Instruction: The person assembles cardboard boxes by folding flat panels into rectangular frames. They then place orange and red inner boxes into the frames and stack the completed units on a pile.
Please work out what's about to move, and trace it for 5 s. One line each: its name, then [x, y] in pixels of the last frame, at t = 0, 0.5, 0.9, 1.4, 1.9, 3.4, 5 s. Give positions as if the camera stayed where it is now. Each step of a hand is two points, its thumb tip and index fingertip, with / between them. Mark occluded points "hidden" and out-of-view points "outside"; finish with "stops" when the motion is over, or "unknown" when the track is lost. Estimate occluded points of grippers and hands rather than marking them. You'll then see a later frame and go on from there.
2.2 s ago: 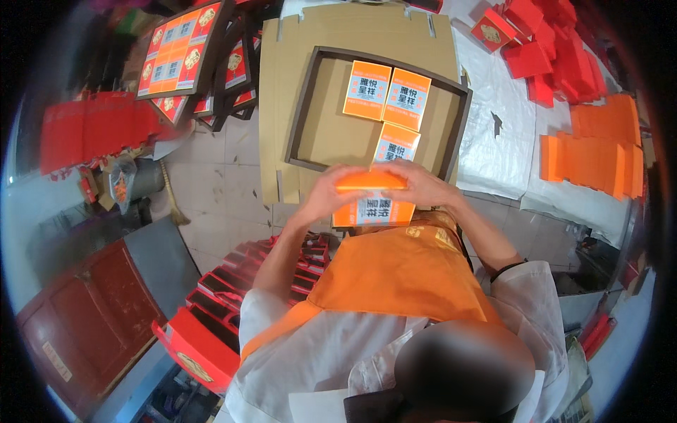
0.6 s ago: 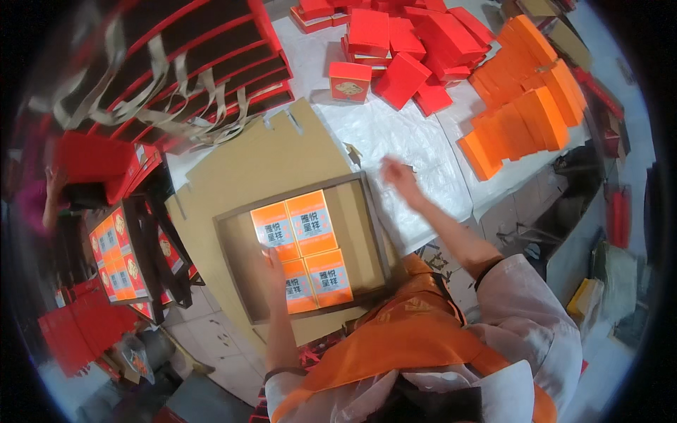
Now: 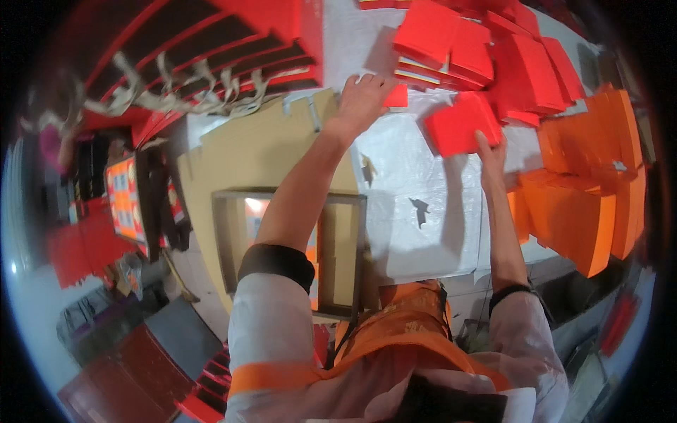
red mid-autumn box: [389, 95] [262, 251] [276, 244] [233, 225] stops
red mid-autumn box: [463, 124] [386, 247] [340, 237] [343, 230] [345, 234] [342, 214] [334, 230]
red mid-autumn box: [479, 129] [479, 129] [479, 129] [479, 129] [479, 129] [479, 129] [261, 297]
left hand: [380, 105]/[391, 77] [257, 235]/[263, 213] [289, 260]/[257, 240] [254, 249]/[226, 229] [261, 240]/[246, 227] [347, 253]/[350, 229] [258, 301]/[242, 291]
right hand: [480, 133]/[490, 127] [418, 223]/[400, 215] [335, 242]/[357, 218] [334, 249]/[357, 222] [359, 252]/[368, 234] [360, 240]/[371, 217] [430, 77]/[394, 38]

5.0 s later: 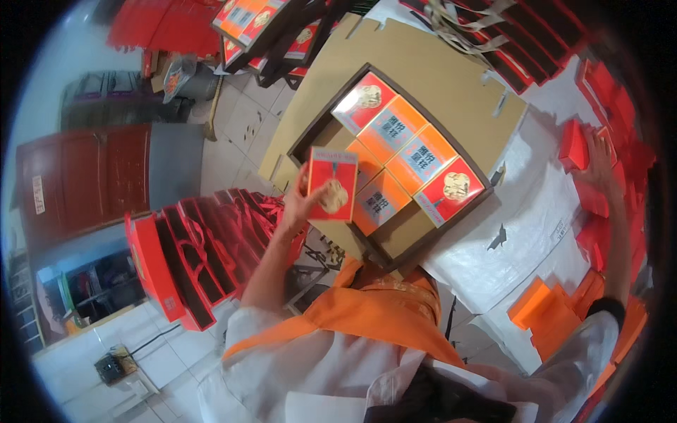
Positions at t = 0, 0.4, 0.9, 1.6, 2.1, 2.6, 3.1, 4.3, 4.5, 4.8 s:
red mid-autumn box: [332, 185] [311, 149] [304, 159] [366, 134] [332, 141] [333, 140] [330, 142] stops
red mid-autumn box: [575, 146] [539, 222] [447, 267] [428, 270] [420, 274] [408, 250] [412, 259] [416, 231] stops
left hand: [325, 187]/[311, 165] [303, 142]/[309, 129] [302, 148]/[319, 144] [366, 169]/[361, 130] [336, 165]/[334, 140] [337, 162]/[335, 134] [343, 160]/[341, 139] [358, 220]/[364, 210] [355, 225]/[362, 212] [372, 239]/[379, 229]
right hand: [581, 169]/[586, 127] [531, 235]/[541, 205] [451, 275]/[439, 253] [427, 283]/[424, 259] [422, 289]/[420, 266] [417, 272]/[403, 239] [418, 284]/[408, 250] [392, 252]/[406, 256] [395, 253]/[411, 255] [396, 254]/[413, 253]

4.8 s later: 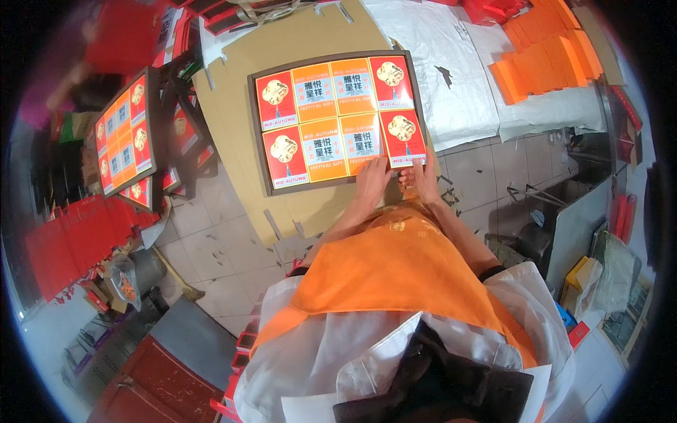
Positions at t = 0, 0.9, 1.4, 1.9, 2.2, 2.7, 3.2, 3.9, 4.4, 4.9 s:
brown cardboard tray: [337, 118] [336, 120] [319, 123] [108, 120] [120, 135] [124, 144] stops
orange printed box: [324, 149] [320, 151] [311, 155] [119, 142] [129, 150] [119, 161] [119, 161] [119, 161] [119, 161] hidden
orange printed box: [314, 91] [308, 90] [283, 91] [66, 152] [77, 174] [80, 154] [80, 154] [80, 154] [80, 154] hidden
orange printed box: [353, 85] [348, 85] [319, 83] [69, 119] [76, 153] [83, 137] [83, 137] [83, 137] [83, 137] hidden
orange printed box: [363, 143] [360, 145] [352, 147] [122, 103] [121, 125] [119, 127] [119, 127] [119, 127] [119, 127] hidden
red mid-autumn box: [276, 100] [269, 99] [242, 105] [62, 191] [74, 203] [67, 178] [67, 178] [67, 178] [67, 178] hidden
red mid-autumn box: [391, 81] [390, 83] [377, 75] [103, 51] [105, 99] [103, 100] [103, 100] [103, 100] [103, 100] hidden
red mid-autumn box: [286, 157] [280, 156] [258, 167] [92, 202] [105, 196] [95, 191] [95, 191] [95, 191] [95, 191] hidden
red mid-autumn box: [403, 137] [402, 142] [412, 138] [162, 40] [137, 84] [127, 94] [127, 94] [127, 94] [127, 94] hidden
brown cardboard tray: hidden [283, 72] [283, 72] [283, 72] [283, 72] [325, 118] [320, 124] [331, 116] [327, 114] [329, 131]
left hand: [390, 174]/[386, 164] [279, 175]/[262, 178] [262, 183]/[253, 182] [109, 209]/[109, 209] [130, 197]/[129, 201] [254, 173]/[237, 179] [238, 190]/[235, 183] [282, 181]/[266, 179] [298, 175]/[284, 161] [303, 234]/[306, 215]
right hand: [415, 158]/[422, 147] [414, 133]/[415, 130] [421, 129]/[420, 124] [144, 44]/[149, 36] [209, 89]/[211, 82] [416, 112]/[424, 103] [432, 116]/[430, 112] [405, 115]/[405, 111] [387, 132]/[383, 108] [430, 165]/[412, 158]

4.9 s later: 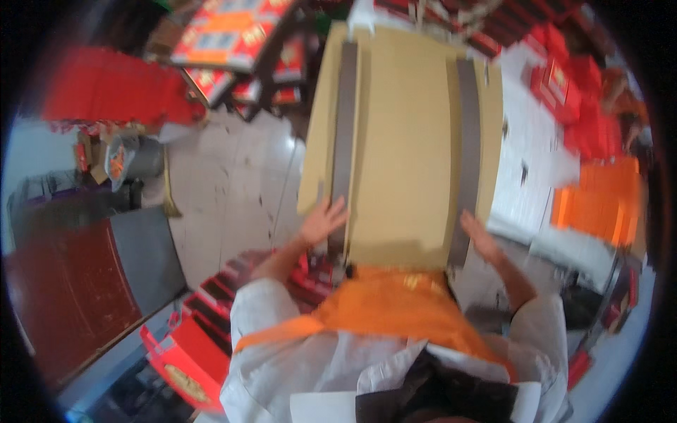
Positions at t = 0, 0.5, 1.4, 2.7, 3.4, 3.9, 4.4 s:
brown cardboard tray: [404, 153] [400, 157] [394, 151] [385, 149] [399, 148] [402, 148] [403, 154]
left hand: [332, 224]/[347, 210] [311, 221]/[335, 211] [398, 224]/[420, 218] [407, 192]/[410, 186] [401, 231]/[413, 204] [419, 226]/[421, 213] [395, 238]/[401, 219]
right hand: [471, 235]/[460, 220] [473, 245]/[467, 230] [440, 223]/[441, 222] [436, 230]/[427, 209] stops

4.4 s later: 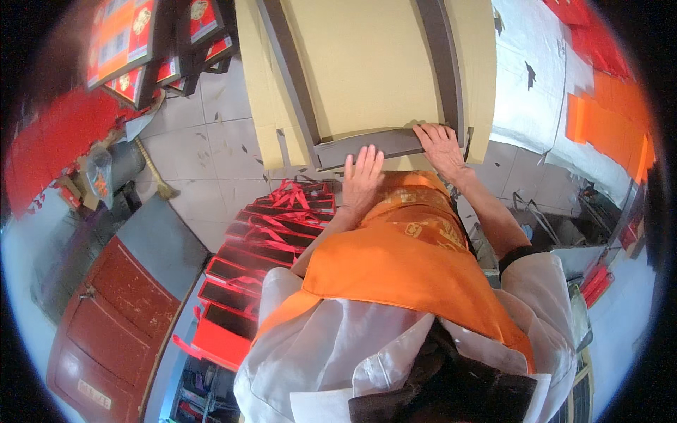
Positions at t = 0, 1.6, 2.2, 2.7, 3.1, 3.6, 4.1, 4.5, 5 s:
brown cardboard tray: [372, 63] [365, 43] [372, 64] [372, 64] [372, 63] [375, 70] stops
left hand: [383, 169]/[384, 148] [275, 9]/[253, 2] [296, 7]/[287, 14] [291, 8]/[272, 11] [295, 17]/[283, 12] [292, 32]/[288, 10] [324, 23]/[318, 3] [316, 10]/[318, 6] [284, 27]/[294, 13]
right hand: [429, 149]/[416, 126] outside outside outside outside [435, 5]/outside [421, 9]/outside outside [436, 2]/outside

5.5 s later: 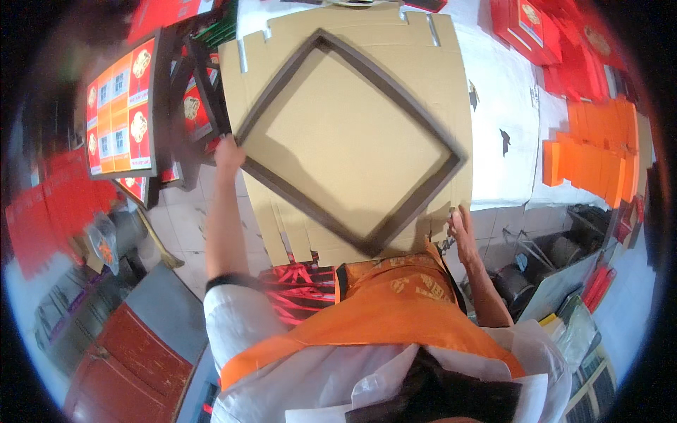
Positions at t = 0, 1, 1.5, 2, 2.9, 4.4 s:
brown cardboard tray: [349, 143] [400, 136] stops
orange printed box: hidden [607, 171] [604, 174] [603, 171] [588, 165] [378, 133]
orange printed box: hidden [593, 165] [591, 169] [589, 167] hidden [405, 147]
orange printed box: hidden [583, 163] [582, 164] [582, 165] hidden [442, 134]
orange printed box: hidden [576, 163] [573, 160] [569, 160] hidden [470, 125]
left hand: [244, 147]/[241, 142] [414, 138]/[400, 120] [586, 160]/[579, 158] [582, 134]/[576, 135] [566, 143]/[572, 141] [388, 153]/[361, 134]
right hand: [454, 211]/[460, 202] [549, 210]/[546, 197] [589, 190]/[591, 187] [583, 189]/[584, 183] [609, 182]/[597, 163] [436, 146]/[458, 120]

